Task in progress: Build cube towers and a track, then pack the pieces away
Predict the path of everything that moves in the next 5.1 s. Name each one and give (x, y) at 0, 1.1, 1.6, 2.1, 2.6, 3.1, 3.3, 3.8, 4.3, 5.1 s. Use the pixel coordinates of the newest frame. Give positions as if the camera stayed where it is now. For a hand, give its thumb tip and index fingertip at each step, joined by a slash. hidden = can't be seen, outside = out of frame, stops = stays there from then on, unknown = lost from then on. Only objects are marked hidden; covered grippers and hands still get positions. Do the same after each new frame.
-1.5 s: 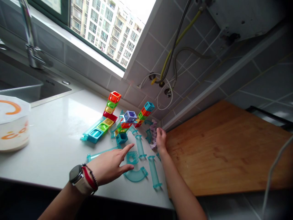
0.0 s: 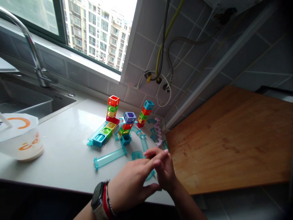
teal cube: (126, 139) (127, 140) (127, 140) (127, 140) (130, 143) (137, 140) (140, 138) (133, 142) stops
left hand: (158, 187)/(167, 152) (121, 143)/(124, 134) (123, 142)/(125, 134) (122, 143)/(124, 135) (123, 144)/(124, 135) (123, 148)/(125, 136) (130, 143)/(129, 138) (138, 146)/(135, 140) (138, 147)/(134, 141) (139, 148)/(135, 143)
right hand: (155, 161)/(146, 156) (127, 140)/(123, 136) (125, 142)/(123, 136) (126, 144)/(124, 137) (133, 145)/(130, 141) (140, 139)/(139, 138) (144, 137)/(143, 136) (148, 124)/(147, 122) (144, 109)/(153, 104) (141, 108)/(153, 101)

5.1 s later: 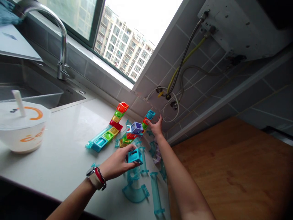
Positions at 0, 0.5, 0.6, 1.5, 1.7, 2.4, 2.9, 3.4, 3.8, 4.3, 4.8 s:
teal cube: (135, 156) (135, 156) (136, 157) (136, 159) (137, 159) (138, 153) (141, 156) (141, 160) stops
teal cube: (150, 116) (153, 117) (155, 119) (155, 120) (155, 120) (161, 120) (160, 158) (157, 160) (154, 159) stops
left hand: (141, 163)/(137, 156) (140, 163)/(136, 155) (141, 164)/(138, 156) (141, 166)/(139, 157) (142, 167)/(139, 158) (143, 161)/(141, 150) (145, 162)/(146, 149) (146, 171)/(147, 157) (146, 172)/(147, 158) (147, 173)/(147, 159) (148, 173)/(147, 160)
right hand: (147, 120)/(159, 115) (148, 119)/(152, 118) (150, 120)/(153, 119) (151, 122)/(156, 119) (150, 122)/(156, 119) (158, 120)/(161, 121) (158, 163)/(161, 156) (153, 164)/(157, 156) (151, 164)/(155, 155) (150, 166)/(154, 156) (149, 167)/(153, 156)

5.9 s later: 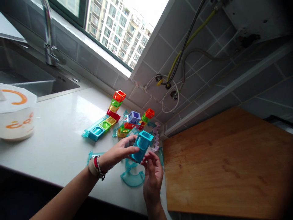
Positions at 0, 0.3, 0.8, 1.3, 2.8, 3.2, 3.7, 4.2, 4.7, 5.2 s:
teal cube: (139, 153) (137, 146) (64, 153) (71, 156) (71, 156) (71, 156) (71, 156) (73, 156) (41, 198) (16, 211)
teal cube: (144, 141) (140, 136) (59, 148) (70, 151) (70, 151) (70, 151) (70, 151) (71, 150) (58, 187) (43, 199)
teal cube: (96, 133) (96, 133) (96, 133) (96, 133) (96, 133) (93, 139) (103, 136) (102, 140) (77, 166) (75, 171)
left hand: (142, 148)/(143, 142) (142, 146)/(138, 137) (70, 161)/(53, 149) (79, 166)/(55, 143) unknown
right hand: (149, 161)/(149, 154) (104, 203)/(101, 203) (67, 199)/(75, 196) (83, 183)/(81, 186) (99, 146)/(98, 135) (97, 150)/(96, 143) (107, 140)/(112, 131) (114, 140)/(105, 137) (89, 161)/(80, 166) (75, 173)/(70, 174)

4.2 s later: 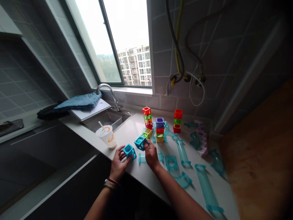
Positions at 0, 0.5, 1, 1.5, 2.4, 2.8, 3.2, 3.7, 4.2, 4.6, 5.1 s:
teal cube: (131, 155) (121, 174) (115, 177) (122, 169) (120, 173) (118, 174) (119, 175) (120, 175) (120, 177) (119, 186) (121, 179)
teal cube: (128, 151) (124, 168) (120, 173) (126, 164) (122, 166) (123, 169) (124, 169) (124, 168) (124, 169) (124, 173) (122, 168)
teal cube: (141, 143) (130, 159) (132, 164) (135, 155) (135, 153) (136, 153) (134, 156) (133, 158) (131, 159) (131, 159) (125, 155)
left hand: (132, 155)/(125, 146) (127, 173)/(124, 157) (120, 179)/(121, 165) (128, 166)/(129, 157) (121, 163)/(123, 155) (124, 167)/(126, 158) (125, 168)/(127, 158) (125, 167)/(127, 157) (125, 166)/(127, 157) (126, 167)/(129, 164) (121, 160)/(125, 157)
right hand: (144, 141)/(140, 140) (132, 155)/(130, 158) (130, 163)/(129, 164) (134, 161)/(132, 149) (134, 154)/(134, 145) (136, 151)/(135, 146) (133, 154)/(132, 148) (131, 157)/(131, 149) (131, 157)/(130, 150) (129, 160)/(128, 152) (129, 158)/(129, 153)

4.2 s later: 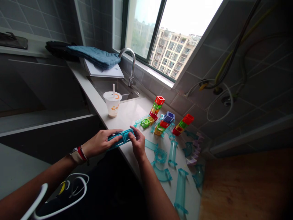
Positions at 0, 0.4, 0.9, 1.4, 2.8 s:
teal cube: (111, 144) (108, 151) (111, 147) (115, 149) (118, 128)
teal cube: (119, 139) (118, 143) (118, 137) (121, 140) (122, 117)
teal cube: (128, 135) (128, 135) (124, 128) (128, 130) (126, 108)
left hand: (123, 138)/(125, 131) (123, 139)/(126, 138) (121, 130)/(124, 130) (125, 136)/(126, 132) (120, 110)/(130, 114)
right hand: (130, 133)/(130, 126) (128, 134)/(128, 127) (128, 133)/(128, 129) (127, 135)/(125, 135) (138, 129)/(124, 130)

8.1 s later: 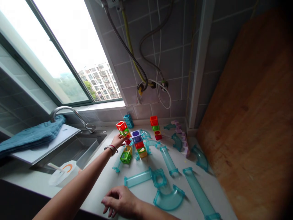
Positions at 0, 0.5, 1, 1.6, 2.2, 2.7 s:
orange, green and yellow cube stack: (124, 131) (121, 134) (107, 130) (88, 185) (95, 149) hidden
red cube: (128, 141) (125, 138) (118, 134) (108, 199) (110, 193) (111, 190)
left hand: (127, 135)/(127, 135) (127, 139)/(122, 135) (118, 135)/(114, 133) (97, 190)/(103, 182) (102, 157)/(101, 152) unknown
right hand: (100, 202)/(103, 206) (100, 209)/(101, 210) (100, 208)/(102, 210) (106, 195)/(108, 194) (107, 193)/(107, 193) (111, 186)/(107, 188)

